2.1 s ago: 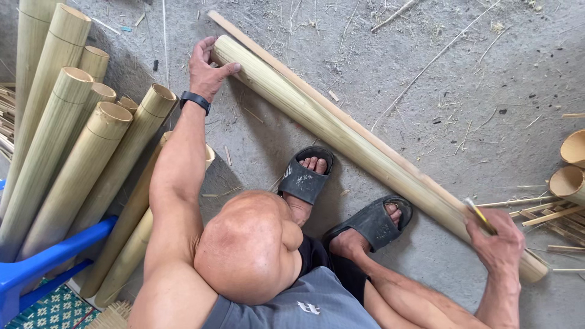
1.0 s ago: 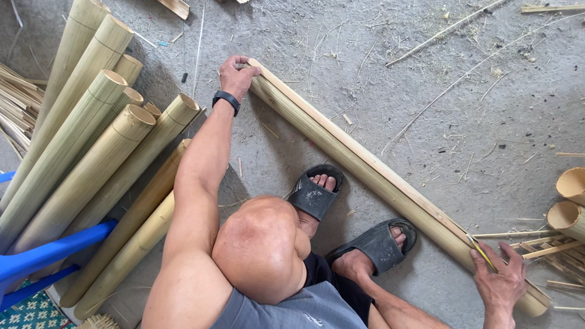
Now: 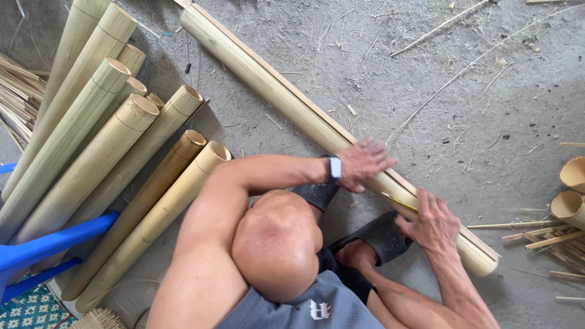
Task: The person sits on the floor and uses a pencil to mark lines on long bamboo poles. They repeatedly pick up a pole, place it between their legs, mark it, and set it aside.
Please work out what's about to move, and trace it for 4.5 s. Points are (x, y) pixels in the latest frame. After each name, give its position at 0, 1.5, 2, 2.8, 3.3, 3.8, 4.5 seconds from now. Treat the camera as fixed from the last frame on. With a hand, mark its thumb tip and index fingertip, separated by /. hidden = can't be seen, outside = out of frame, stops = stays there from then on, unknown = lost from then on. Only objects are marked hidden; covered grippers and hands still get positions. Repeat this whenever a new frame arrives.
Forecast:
split bamboo pole: (336, 140) (324, 123) (337, 122) (328, 122) stops
thin wooden measuring strip: (336, 126) (415, 145) (480, 155) (520, 157) stops
yellow and black pencil: (399, 203) (458, 226) (474, 226) (480, 231) (468, 220) stops
left hand: (364, 181)/(394, 153) (331, 154)/(359, 140) (336, 158)/(374, 121) (385, 189)/(411, 171) (396, 185)/(416, 176) (391, 187)/(417, 176) (386, 191)/(415, 176)
right hand: (400, 218)/(422, 191) (430, 209)/(435, 214) (445, 203)/(448, 210) (469, 200)/(466, 199) (441, 201)/(445, 205) (441, 197)/(445, 203) (436, 204)/(441, 209)

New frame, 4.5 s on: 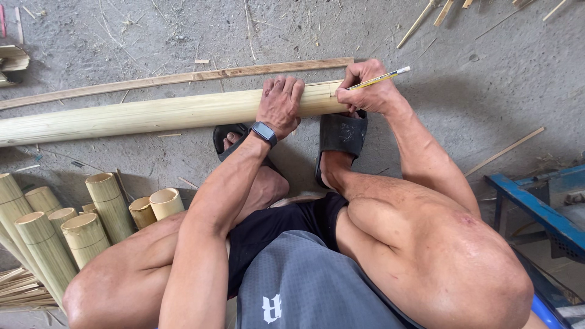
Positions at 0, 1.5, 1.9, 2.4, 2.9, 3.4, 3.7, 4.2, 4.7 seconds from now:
split bamboo pole: (169, 113) (169, 106) stops
yellow and black pencil: (375, 80) (377, 86) (375, 87) (407, 91) (399, 96) (404, 103) (410, 107) (378, 93) (375, 91)
left hand: (295, 116)/(301, 83) (296, 117)/(299, 85) (296, 111)/(298, 80) (290, 104)/(290, 88) (295, 108)/(302, 69) (292, 101)/(300, 68) (294, 107)/(301, 74) (294, 106)/(301, 74) (291, 108)/(299, 78)
right hand: (339, 93)/(346, 93) (342, 93)/(348, 95) (342, 99)/(348, 96) (371, 61)/(371, 68) (355, 92)/(367, 77) (360, 94)/(371, 81) (371, 81)/(371, 73) (340, 88)/(348, 90) (340, 90)/(348, 91)

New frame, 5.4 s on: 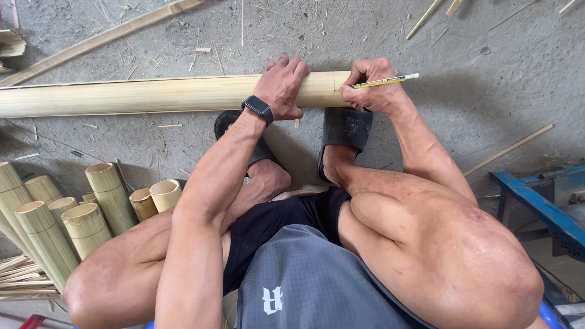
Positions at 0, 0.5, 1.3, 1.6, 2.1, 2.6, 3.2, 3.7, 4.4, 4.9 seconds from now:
split bamboo pole: (169, 95) (172, 92) (159, 85) (71, 140) outside (23, 270) hidden hidden (60, 277) (60, 277)
pale bamboo pole: hidden hidden hidden outside outside outside outside outside (320, 43) (316, 65)
yellow and black pencil: (379, 82) (376, 88) (399, 87) (445, 106) (436, 95) (426, 91) outside (460, 4) (321, 28) outside
left hand: (294, 109)/(303, 73) (298, 106)/(303, 68) (292, 96)/(295, 65) (311, 103)/(317, 93) (133, 76)/(99, 42) (47, 208)/(12, 203) (85, 78)/(37, 36) outside (224, 89)/(211, 57) (198, 97)/(168, 69)
right hand: (343, 89)/(351, 90) (342, 95)/(351, 92) (368, 59)/(370, 59) (425, 57)/(419, 53) (425, 62)/(416, 59) (403, 57)/(397, 59) outside (404, 16)/(382, 27) (337, 32)/(336, 38) outside

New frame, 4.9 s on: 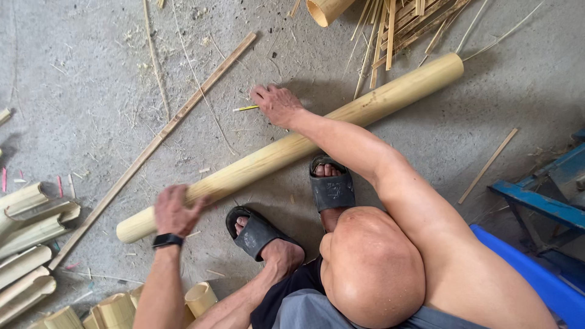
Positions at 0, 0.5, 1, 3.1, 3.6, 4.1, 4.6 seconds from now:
pale bamboo pole: (292, 147) (297, 150) (307, 148) hidden (255, 142) (249, 150) (253, 152)
thin wooden measuring strip: (155, 143) (155, 143) (154, 159) (226, 69) (228, 172) (214, 178) (220, 165)
yellow and black pencil: (249, 108) (236, 100) (247, 76) (402, 111) (315, 138) (286, 145) (282, 151)
left hand: (205, 198)/(182, 186) (132, 218)/(111, 229) (145, 219)/(131, 217) unknown
right hand: (269, 103)/(256, 91) (250, 106)/(236, 79) (266, 79)/(262, 71) (381, 126)/(384, 113) (310, 148)/(308, 133) (283, 152)/(278, 140) (284, 153)/(273, 143)

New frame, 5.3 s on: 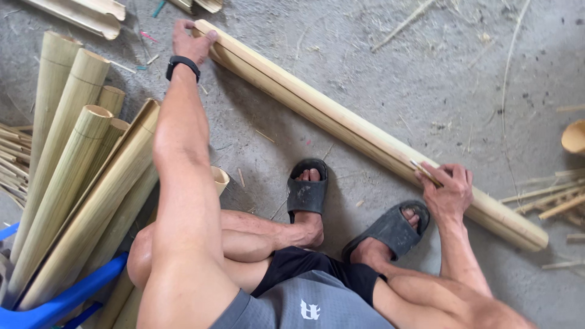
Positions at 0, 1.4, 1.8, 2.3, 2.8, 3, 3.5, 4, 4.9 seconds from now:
pale bamboo pole: (366, 142) (301, 118) (298, 120) (299, 118) (312, 114) (305, 113) (305, 114) (305, 115) (310, 118)
thin wooden measuring strip: (366, 131) (316, 119) (316, 122) (319, 120) (369, 101) stops
yellow and black pencil: (425, 174) (480, 209) (465, 195) (462, 192) (468, 201) (465, 196) (466, 200) stops
left hand: (216, 34)/(194, 24) (294, 140)/(317, 115) (294, 142)/(317, 117) (295, 141)/(319, 115) (355, 132)/(364, 114) (374, 179)/(393, 150) (371, 179)/(393, 160) (371, 180)/(391, 160) (380, 185)/(392, 159)
right hand: (418, 176)/(426, 164) (444, 192)/(439, 193) (431, 185)/(437, 187) (428, 184)/(434, 187) (434, 185)/(440, 185) (434, 182)/(438, 186) (432, 190)/(437, 193) stops

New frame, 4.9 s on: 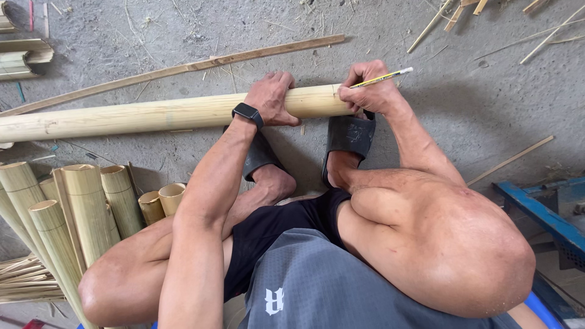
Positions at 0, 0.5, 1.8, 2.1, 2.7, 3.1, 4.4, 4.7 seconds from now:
pale bamboo pole: (169, 115) (170, 115) (169, 109) (169, 107) (170, 101) (161, 90) (175, 201) (159, 263)
yellow and black pencil: (378, 80) (377, 80) (379, 81) (379, 81) (379, 85) (386, 102) (380, 58) (429, 70)
left hand: (295, 120)/(289, 87) (298, 120)/(289, 87) (301, 120)/(295, 82) (302, 118)/(293, 86) (303, 120)/(298, 81) (271, 116)/(273, 81) (193, 129)/(161, 100) (166, 221)/(148, 211)
right hand: (340, 92)/(348, 92) (340, 94)/(347, 94) (341, 91)/(349, 91) (341, 95)/(348, 96) (342, 93)/(350, 95) (361, 73)/(365, 74) (369, 52)/(367, 52) (392, 51)/(396, 51)

